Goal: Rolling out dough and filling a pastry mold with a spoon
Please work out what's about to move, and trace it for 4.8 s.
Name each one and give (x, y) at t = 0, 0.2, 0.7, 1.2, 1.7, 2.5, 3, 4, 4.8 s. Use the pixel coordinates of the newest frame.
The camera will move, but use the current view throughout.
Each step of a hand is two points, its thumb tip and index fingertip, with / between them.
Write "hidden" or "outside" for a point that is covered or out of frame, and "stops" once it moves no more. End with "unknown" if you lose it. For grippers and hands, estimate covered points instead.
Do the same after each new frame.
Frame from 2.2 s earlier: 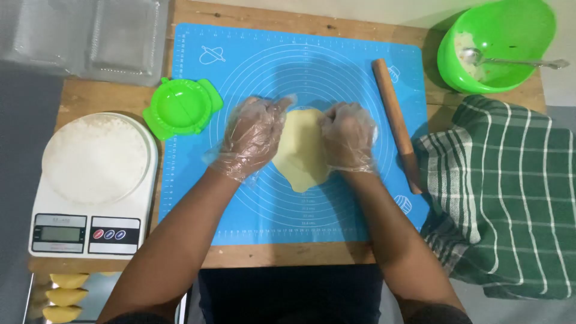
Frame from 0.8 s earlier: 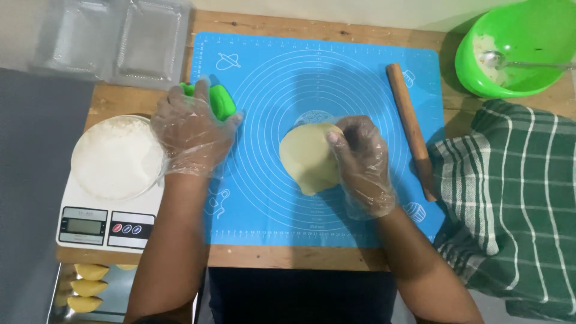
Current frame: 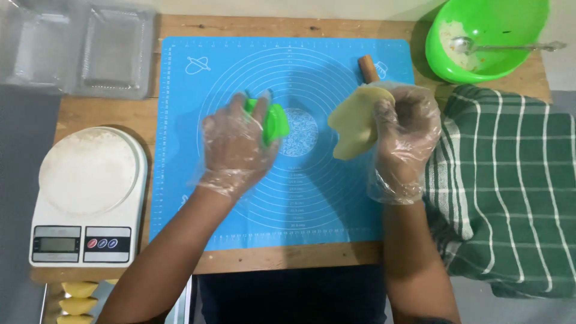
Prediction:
round pale yellow dough sheet: (358, 121) (367, 121) (334, 124) (326, 124) (318, 151) (297, 132) (297, 131) (297, 126) (290, 145)
green plastic pastry mold: (266, 121) (309, 133) (291, 134) (291, 134) (291, 134) (291, 134) (291, 134) (294, 127) (283, 147)
left hand: (276, 143)/(265, 97) (324, 159)/(314, 104) (326, 120)/(324, 100) (314, 104)/(313, 94) (302, 132)/(305, 123) (281, 105)/(280, 106) (281, 107)/(284, 104) (269, 110)/(272, 110) (250, 84)/(272, 105)
right hand: (374, 94)/(386, 88) (374, 94)/(388, 90) (352, 108)/(371, 100) (358, 112)/(371, 105) (343, 120)/(351, 115) (317, 104)/(318, 100) (310, 96)/(312, 96) (332, 117)/(334, 98) (315, 119)/(314, 99)

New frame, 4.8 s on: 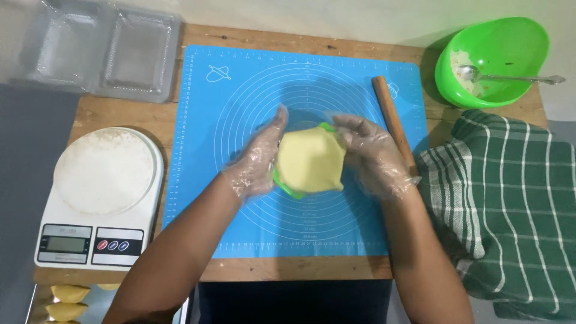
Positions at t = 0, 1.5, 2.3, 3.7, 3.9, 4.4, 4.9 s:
round pale yellow dough sheet: (311, 160) (294, 127) (304, 126) (305, 124) (302, 127) (317, 125) (310, 125)
green plastic pastry mold: (308, 162) (286, 126) (298, 127) (306, 127) (304, 131) (314, 128) (308, 126)
left hand: (283, 101)/(294, 120) (248, 95)/(288, 97) (261, 103)/(296, 94) (260, 99)/(300, 91) (262, 105)/(301, 99) (288, 114)/(307, 108) (276, 106)/(308, 108)
right hand: (337, 136)/(334, 117) (279, 162)/(280, 143) (285, 166)/(298, 136) (293, 170)/(298, 142) (295, 170)/(300, 147) (292, 166)/(303, 133) (294, 162)/(298, 140)

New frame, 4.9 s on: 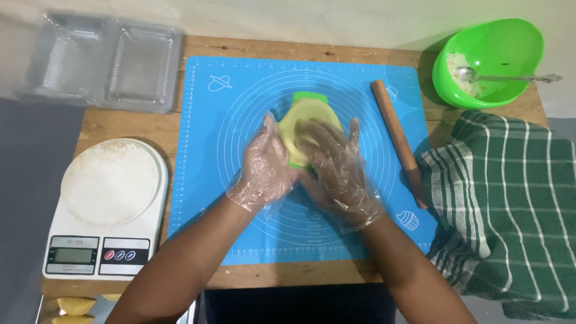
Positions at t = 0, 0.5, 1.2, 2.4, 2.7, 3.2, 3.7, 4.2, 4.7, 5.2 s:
round pale yellow dough sheet: (309, 129) (305, 129) (311, 130) (315, 127) (312, 128) (300, 126) (308, 127) (299, 121) (286, 117) (285, 113)
green plastic pastry mold: (307, 130) (304, 129) (305, 130) (314, 132) (310, 130) (298, 128) (304, 128) (294, 122) (285, 120) (286, 117)
metal spoon: (506, 77) (506, 77) (506, 77) (506, 77) (506, 77) (506, 77) (506, 77) (506, 77) (506, 77) (477, 75)
left hand: (275, 111)/(306, 112) (267, 108)/(304, 121) (269, 117)/(307, 132) (288, 113)/(302, 125) (279, 106)/(315, 119) (271, 109)/(297, 112) (278, 121)/(302, 118) (271, 115)/(295, 110) (256, 108)/(286, 100) (252, 102)/(282, 95)
right hand: (294, 165)/(297, 143) (288, 163)/(290, 145) (281, 170)/(303, 132) (288, 167)/(300, 133) (290, 171)/(299, 142) (291, 161)/(297, 136) (286, 170)/(293, 130) (294, 169)/(291, 143) (328, 166)/(339, 135) (483, 81)/(498, 75)

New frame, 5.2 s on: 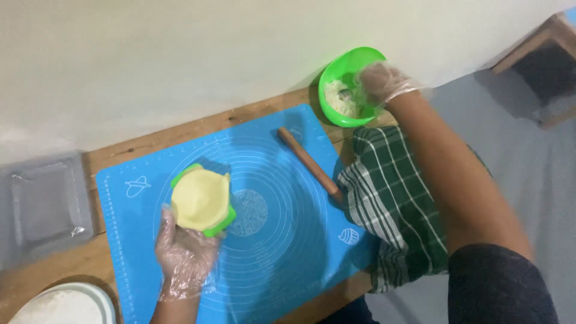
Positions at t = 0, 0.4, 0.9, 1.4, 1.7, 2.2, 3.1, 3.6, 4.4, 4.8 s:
round pale yellow dough sheet: (201, 199) (209, 188) (214, 171) (241, 148) (285, 122) (331, 84) (340, 87) (323, 86) (318, 87) (317, 87)
green plastic pastry mold: (203, 202) (211, 189) (217, 172) (242, 151) (285, 125) (330, 88) (340, 91) (322, 90) (318, 90) (317, 91)
metal spoon: (353, 93) (350, 90) (349, 77) (363, 55) (355, 61) (387, 13) (351, 67) (363, 56) (357, 71) (355, 69)
left hand: (164, 206)/(193, 182) (175, 191)/(201, 172) (180, 167)/(208, 146) (209, 143)/(233, 135) (257, 115)/(275, 113) (307, 68)/(319, 76) (315, 68)/(324, 77) (293, 72)/(314, 75) (290, 72)/(308, 77) (287, 71)/(307, 77)
right hand: (357, 98)/(367, 89) (353, 96)/(362, 95) (335, 77)/(365, 95) (347, 57)/(374, 75) (342, 65)/(364, 73) (370, 16)/(398, 38) (344, 61)/(362, 68) (352, 57)/(379, 72) (353, 70)/(369, 78) (352, 74)/(369, 85)

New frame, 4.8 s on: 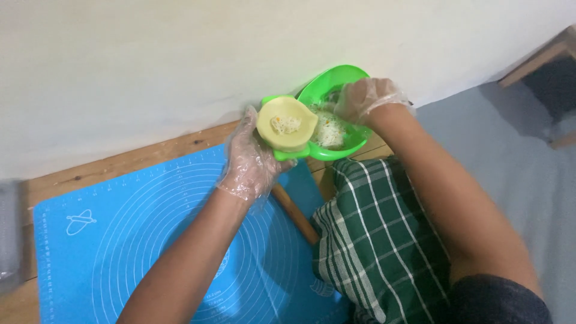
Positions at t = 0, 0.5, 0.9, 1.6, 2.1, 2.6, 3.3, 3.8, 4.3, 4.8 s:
round pale yellow dough sheet: (286, 124) (286, 124) (290, 125) (293, 123) (299, 125) (298, 126) (294, 126) (290, 129) (251, 172) (183, 317)
green plastic pastry mold: (286, 129) (286, 128) (290, 130) (292, 127) (299, 129) (298, 130) (294, 131) (291, 133) (251, 176) (184, 320)
metal spoon: (337, 98) (336, 100) (333, 108) (361, 58) (311, 107) (313, 108) (314, 115) (322, 100) (323, 117) (346, 125)
left hand: (248, 106)/(276, 112) (250, 107)/(276, 111) (254, 110)/(276, 114) (258, 105)/(283, 109) (265, 107)/(288, 115) (264, 108)/(289, 115) (259, 108)/(278, 116) (257, 115)/(276, 119) (207, 158)/(238, 156) (123, 301)/(177, 286)
right hand: (333, 105)/(354, 116) (323, 105)/(353, 111) (319, 115)/(348, 118) (337, 61)/(382, 77) (304, 108)/(340, 123) (313, 99)/(339, 126) (314, 110)/(343, 129) (318, 95)/(331, 106) (324, 124)/(327, 126) outside

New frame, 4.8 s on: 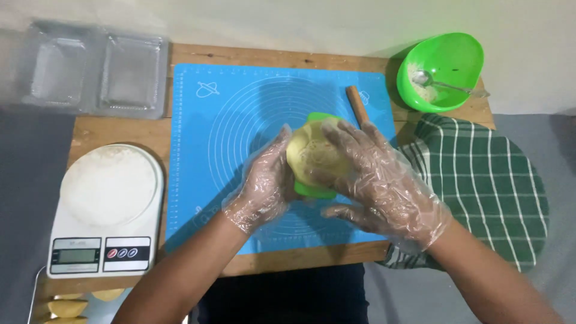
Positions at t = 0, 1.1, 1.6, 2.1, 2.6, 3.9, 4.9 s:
round pale yellow dough sheet: (318, 154) (280, 144) (288, 126) (292, 128) (293, 135) (290, 135) hidden
green plastic pastry mold: (318, 157) (276, 145) (286, 129) (291, 129) (292, 136) (293, 137) (308, 130)
left hand: (285, 125)/(317, 134) (249, 115)/(283, 123) (259, 96)/(290, 105) (276, 100)/(287, 114) (278, 106)/(286, 122) (310, 157)/(286, 136) (311, 111)/(297, 122)
right hand: (321, 214)/(326, 135) (274, 184)/(269, 140) (296, 173)/(287, 140) (319, 131)/(318, 109) (315, 128)/(316, 111) (310, 117)/(314, 123) (323, 120)/(328, 105)

